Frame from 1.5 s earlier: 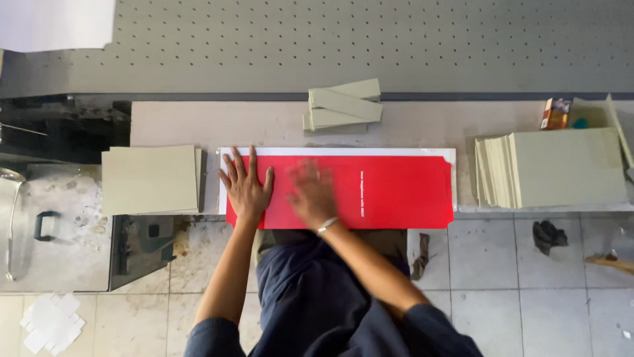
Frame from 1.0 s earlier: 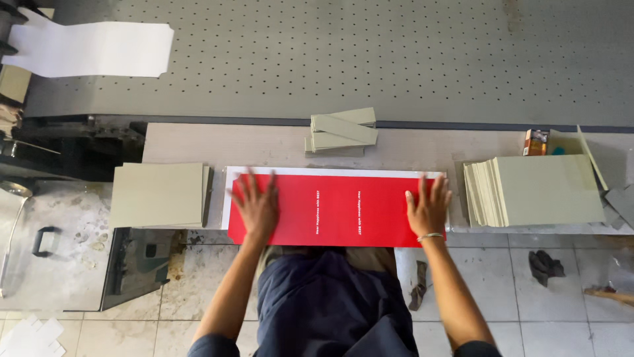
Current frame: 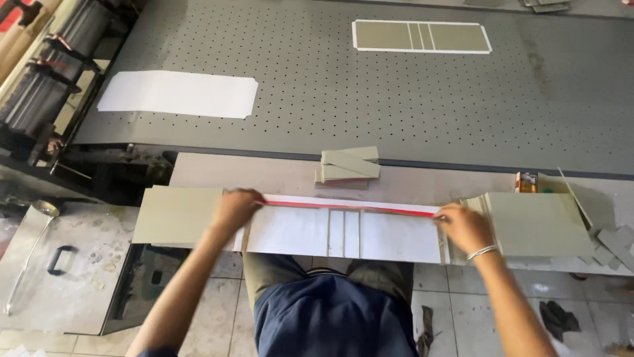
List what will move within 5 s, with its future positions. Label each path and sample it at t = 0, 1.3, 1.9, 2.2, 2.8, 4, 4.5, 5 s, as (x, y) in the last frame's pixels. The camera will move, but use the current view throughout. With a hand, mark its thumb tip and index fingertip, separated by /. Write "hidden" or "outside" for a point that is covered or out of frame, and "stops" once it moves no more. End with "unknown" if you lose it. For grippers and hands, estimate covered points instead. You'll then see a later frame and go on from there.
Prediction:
red printed cover sheet: (349, 208) (526, 88) (526, 88) (526, 88) (526, 88) (526, 88) (526, 88) hidden
large grey cardboard panel: (540, 224) (540, 224) (540, 224) (535, 221) (430, 234) (400, 238) stops
large grey cardboard panel: (178, 216) (178, 216) (178, 216) (178, 216) (178, 216) (178, 216) (182, 212) (280, 233)
left hand: (261, 206)/(266, 202) (319, 197)/(314, 179) (309, 231)/(299, 205) unknown
right hand: (437, 222)/(433, 218) (412, 215)/(413, 207) (461, 234)/(471, 228) (505, 265)/(525, 222) (434, 264)/(414, 242) (394, 271)/(382, 250) stops

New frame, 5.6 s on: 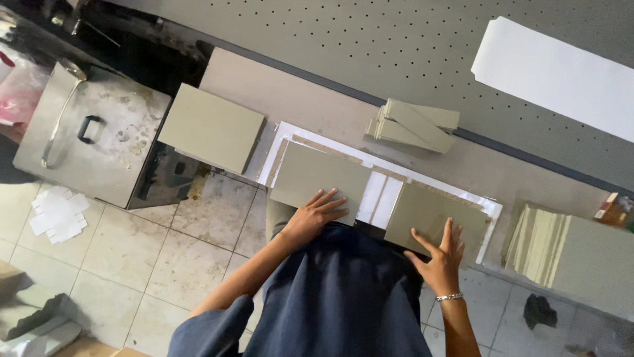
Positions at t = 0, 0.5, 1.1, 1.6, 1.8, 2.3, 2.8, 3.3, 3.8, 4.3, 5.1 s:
narrow grey cardboard strip: (420, 127) (420, 127) (420, 127) (423, 123) (443, 131) (474, 151) (396, 206) (389, 205) stops
narrow grey cardboard strip: hidden hidden hidden hidden (414, 131) (422, 132) (365, 188) (376, 198) stops
left hand: (323, 219)/(347, 211) (330, 221)/(343, 213) (360, 192)/(361, 177) (405, 128)/(413, 93) (411, 141)/(421, 103) (392, 136)/(404, 132) (351, 207)/(363, 193) (364, 217)/(373, 200) (363, 218)/(373, 202) (368, 215)/(379, 193) (372, 192)/(382, 181)
right hand: (407, 253)/(413, 232) (408, 240)/(413, 231) (413, 203)/(422, 200) (430, 148)/(439, 127) (438, 147)/(454, 131) (458, 177)/(479, 165) (379, 228)/(394, 213) (375, 226)/(390, 209) (375, 224)/(389, 207) (383, 213)/(390, 201) (402, 206)/(421, 185)

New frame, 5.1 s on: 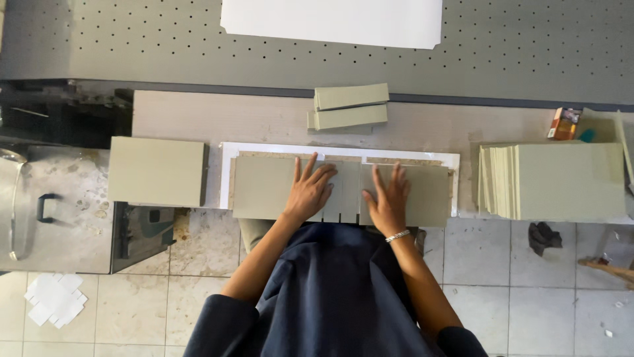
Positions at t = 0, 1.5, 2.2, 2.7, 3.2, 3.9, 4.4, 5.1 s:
red printed cover sheet: (331, 20) (384, 12) (416, 42) (440, 64) (336, 196) (335, 196) (333, 195) (345, 197)
left hand: (332, 185)/(338, 172) (238, 176)/(233, 165) (307, 102)/(261, 38) (266, 111)/(238, 84) (224, 183)/(225, 171) (227, 176)/(229, 165) (227, 177)/(230, 167) (230, 179)/(238, 163)
right hand: (365, 190)/(375, 165) (477, 27)/outside unknown

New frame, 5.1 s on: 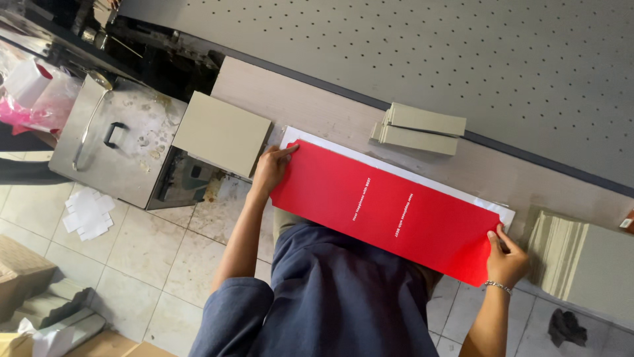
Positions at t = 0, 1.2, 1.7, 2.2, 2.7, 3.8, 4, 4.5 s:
red printed cover sheet: (384, 210) (388, 207) (384, 206) (384, 206) (384, 206) (398, 183) (416, 165) (457, 27)
large grey cardboard panel: hidden hidden hidden hidden hidden hidden (480, 190) (511, 51)
large grey cardboard panel: hidden hidden hidden hidden hidden hidden (342, 138) (382, 16)
narrow grey cardboard strip: hidden hidden hidden hidden hidden hidden (419, 165) (451, 37)
narrow grey cardboard strip: hidden hidden hidden hidden hidden hidden (400, 158) (434, 32)
left hand: (284, 157)/(296, 144) (369, 190)/(374, 174) (326, 162)/(314, 135) (340, 170)/(335, 147) (327, 169)/(319, 143) (318, 160)/(329, 161) (298, 122)/(296, 110) (353, 13)/outside
right hand: (492, 231)/(501, 227) (483, 235)/(496, 228) (394, 203)/(427, 189) (460, 209)/(493, 196) (426, 202)/(456, 193) (476, 224)/(481, 214) (536, 213)/(547, 208) (582, 71)/(611, 67)

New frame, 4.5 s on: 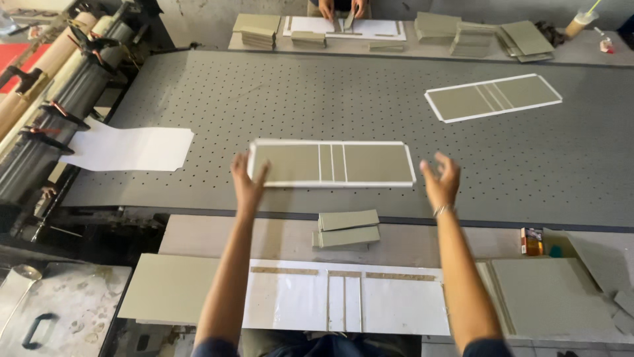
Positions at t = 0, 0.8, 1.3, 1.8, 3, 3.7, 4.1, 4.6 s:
red printed cover sheet: (333, 164) (494, 197) stops
large grey cardboard panel: (377, 164) (486, 210) stops
large grey cardboard panel: (287, 163) (344, 167) (344, 167) (344, 167) hidden hidden hidden hidden
narrow grey cardboard strip: (339, 164) (401, 164) (401, 164) (401, 164) hidden hidden hidden hidden
narrow grey cardboard strip: (326, 164) (389, 165) (389, 165) (389, 165) hidden hidden hidden hidden
large grey cardboard panel: (555, 296) (555, 296) (554, 297) (512, 306) (407, 319) (407, 313) stops
left hand: (266, 167)/(248, 157) (301, 306)/(293, 308) (316, 300)/(304, 289) (306, 307)/(298, 292) (304, 305)/(296, 294) (305, 306)/(297, 294) (270, 302)/(265, 290) (208, 320)/(202, 302)
right hand: (424, 165)/(438, 158) (450, 330)/(463, 337) (565, 339)/(552, 299) (507, 331)/(483, 317) (400, 349)/(384, 336) (402, 345)/(385, 331) (394, 348)/(388, 328) (442, 286)/(450, 283)

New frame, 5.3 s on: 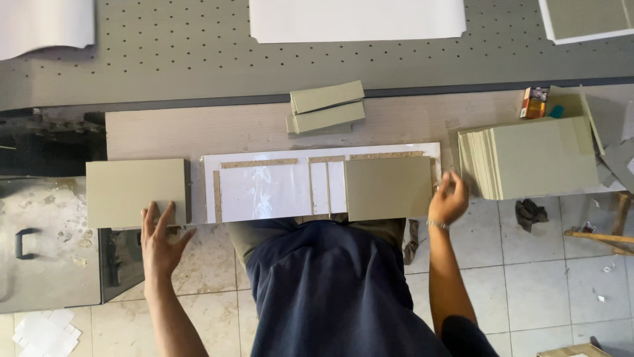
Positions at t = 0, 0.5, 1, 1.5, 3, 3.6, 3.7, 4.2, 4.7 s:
large grey cardboard panel: (136, 193) (126, 200) (256, 205) (264, 192) stops
narrow grey cardboard strip: hidden hidden hidden (328, 92) (343, 77) (345, 185) (343, 186) (337, 185) (337, 184)
narrow grey cardboard strip: hidden hidden hidden (331, 112) (331, 116) (317, 187) stops
left hand: (191, 229)/(171, 204) (145, 222)/(149, 208) (281, 234)/(291, 219) (289, 224)/(299, 210) (309, 133)/(314, 108) (324, 217)/(319, 188) (327, 216)/(320, 187) (331, 211)/(320, 182) (330, 212)/(319, 184)
right hand: (449, 173)/(452, 173) (476, 188)/(446, 190) (460, 216)/(455, 218) (470, 225)/(461, 221) (359, 95)/(357, 72) (344, 208)/(349, 190) (340, 209)/(346, 190) (334, 204)/(340, 186) (336, 203)/(341, 185)

